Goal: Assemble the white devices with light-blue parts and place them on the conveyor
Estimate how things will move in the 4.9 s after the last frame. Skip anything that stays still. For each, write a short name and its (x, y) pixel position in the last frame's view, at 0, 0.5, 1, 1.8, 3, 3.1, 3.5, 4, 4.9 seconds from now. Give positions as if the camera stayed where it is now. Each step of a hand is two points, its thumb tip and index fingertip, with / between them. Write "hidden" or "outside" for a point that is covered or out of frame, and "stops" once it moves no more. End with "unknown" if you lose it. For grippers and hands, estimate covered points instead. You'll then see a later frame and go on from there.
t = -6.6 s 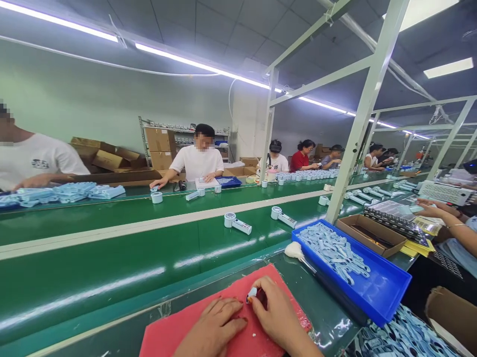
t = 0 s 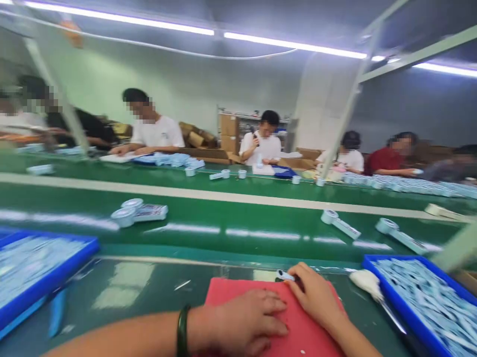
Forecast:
white handheld magnifier device: (145, 210) (143, 214) (233, 272) (277, 320) (320, 274) (330, 302) (325, 336) (327, 334) (332, 336)
small light-blue plastic part: (285, 276) (283, 276) (294, 260) (277, 318) hidden hidden hidden hidden hidden
left hand: (272, 346)/(287, 336) (138, 218)/(143, 212) (221, 271)/(225, 262) (272, 317)/(275, 322) (292, 267)/(294, 265) (303, 297)/(307, 296) (308, 340)/(312, 328) (308, 332)/(312, 330) (309, 334)/(314, 331)
right hand: (291, 280)/(287, 282) (284, 280)/(286, 284) (299, 267)/(296, 262) (279, 317)/(283, 323) (391, 332)/(380, 304) (360, 331)/(353, 296) outside/(311, 319) (317, 346)/(310, 316) (314, 346)/(309, 319)

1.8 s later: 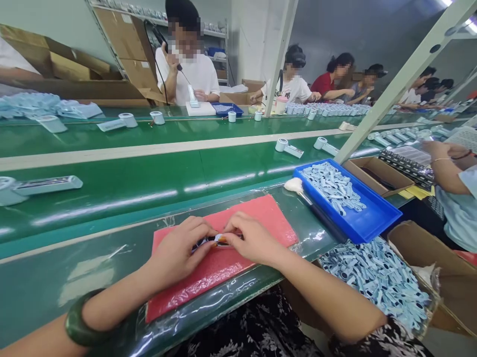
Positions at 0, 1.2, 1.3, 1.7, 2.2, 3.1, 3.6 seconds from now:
white handheld magnifier device: (207, 242) (251, 194) (257, 211) (253, 234) (254, 233) (258, 232) (251, 221)
left hand: (213, 240)/(218, 242) (232, 197)/(235, 196) (242, 216)/(246, 214) (246, 241)/(250, 233) (246, 236)/(251, 233) (247, 237)/(252, 234) (235, 223)/(239, 220)
right hand: (221, 237)/(226, 240) (301, 213)/(296, 200) (282, 221)/(279, 202) (254, 247)/(250, 227) (254, 241)/(250, 226) (253, 242)/(249, 228) (295, 207)/(296, 197)

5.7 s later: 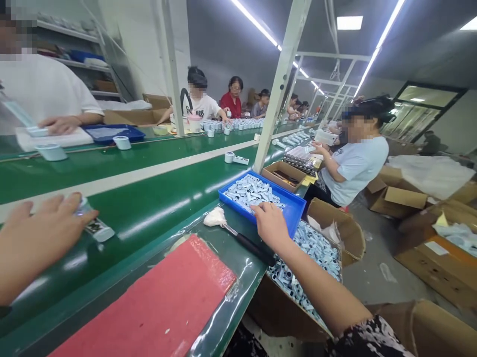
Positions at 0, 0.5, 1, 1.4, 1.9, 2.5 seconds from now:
small light-blue plastic part: hidden hidden (180, 299) (168, 303) outside outside
right hand: (256, 216)/(248, 208) (246, 209)/(239, 208) (181, 286)/(163, 292) (175, 308)/(179, 297) outside outside

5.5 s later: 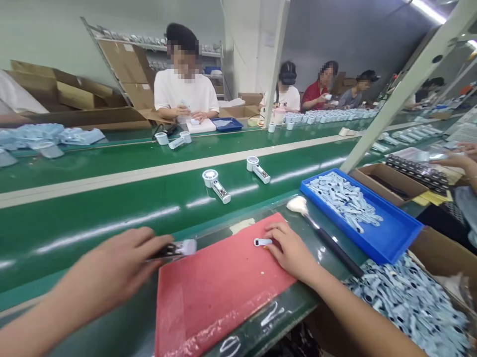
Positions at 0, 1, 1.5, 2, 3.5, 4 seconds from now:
white handheld magnifier device: (171, 250) (232, 270) (236, 288) (236, 285) (206, 175) (206, 175)
small light-blue plastic part: (262, 242) (240, 270) (243, 284) (244, 287) hidden hidden
left hand: (158, 255)/(171, 242) (236, 272)/(242, 267) (238, 298)/(244, 282) (238, 297)/(243, 285) unknown
right hand: (267, 243)/(264, 242) (246, 267)/(247, 272) (246, 295)/(237, 273) (248, 294)/(238, 275) (338, 205)/(337, 207) (281, 240)/(278, 235)

